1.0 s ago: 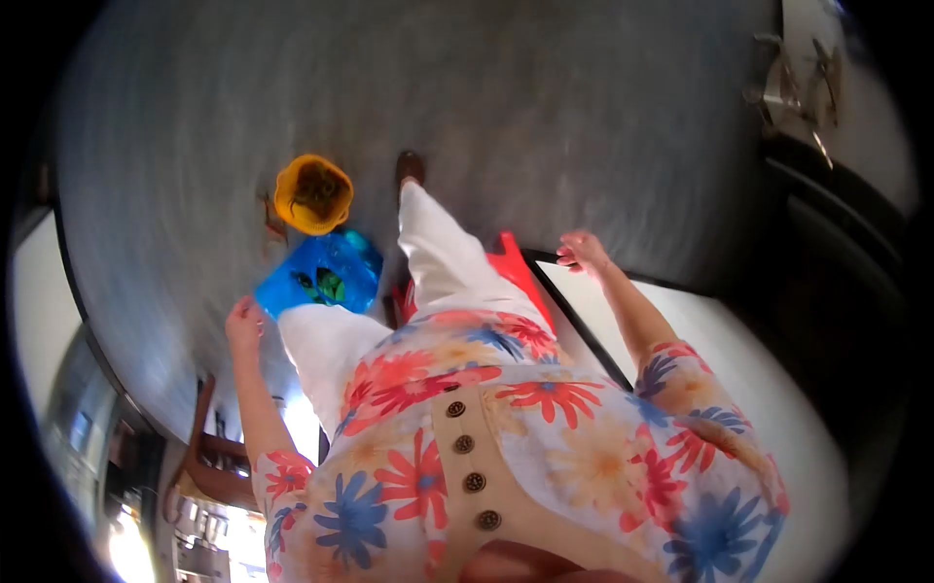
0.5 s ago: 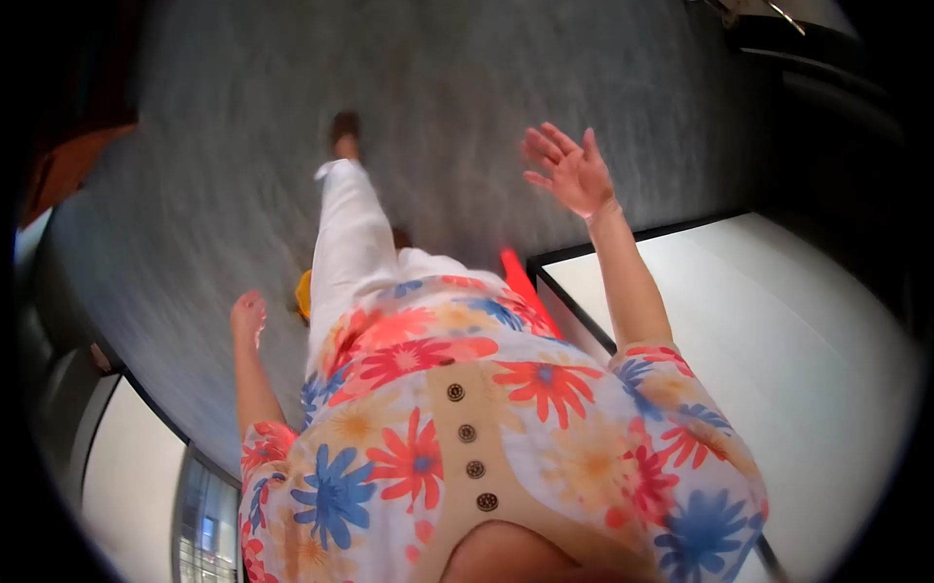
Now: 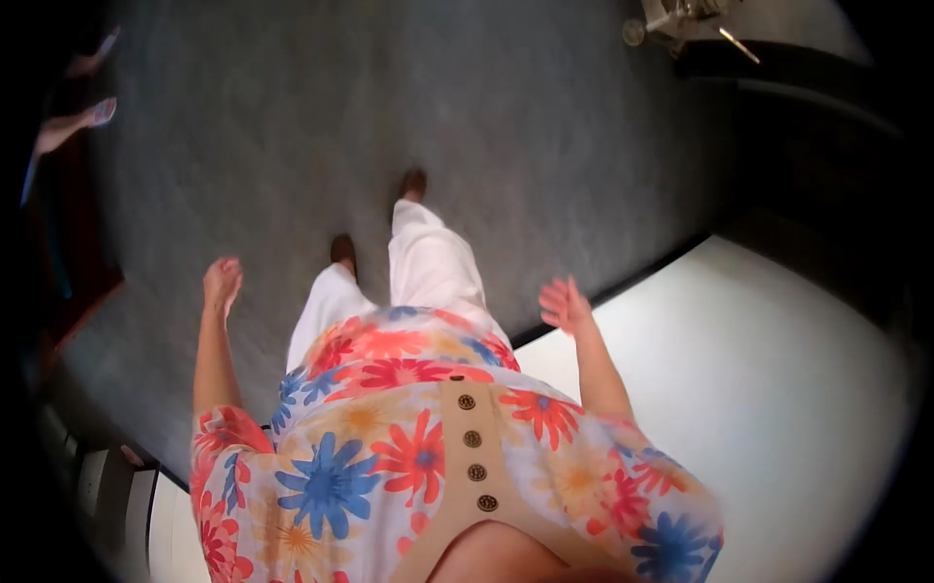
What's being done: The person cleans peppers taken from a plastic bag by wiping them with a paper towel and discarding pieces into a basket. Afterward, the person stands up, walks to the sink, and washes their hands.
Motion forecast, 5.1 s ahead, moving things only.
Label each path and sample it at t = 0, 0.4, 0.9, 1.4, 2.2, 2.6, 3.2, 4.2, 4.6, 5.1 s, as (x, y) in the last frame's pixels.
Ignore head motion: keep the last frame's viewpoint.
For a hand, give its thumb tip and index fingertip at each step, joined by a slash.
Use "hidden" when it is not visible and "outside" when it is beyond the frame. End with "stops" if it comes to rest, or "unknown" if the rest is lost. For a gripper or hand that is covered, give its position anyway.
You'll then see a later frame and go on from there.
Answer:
left hand: (235, 266)/(237, 259) (325, 78)/(327, 76) outside outside unknown
right hand: (570, 278)/(553, 281) (661, 98)/(646, 107) outside outside unknown

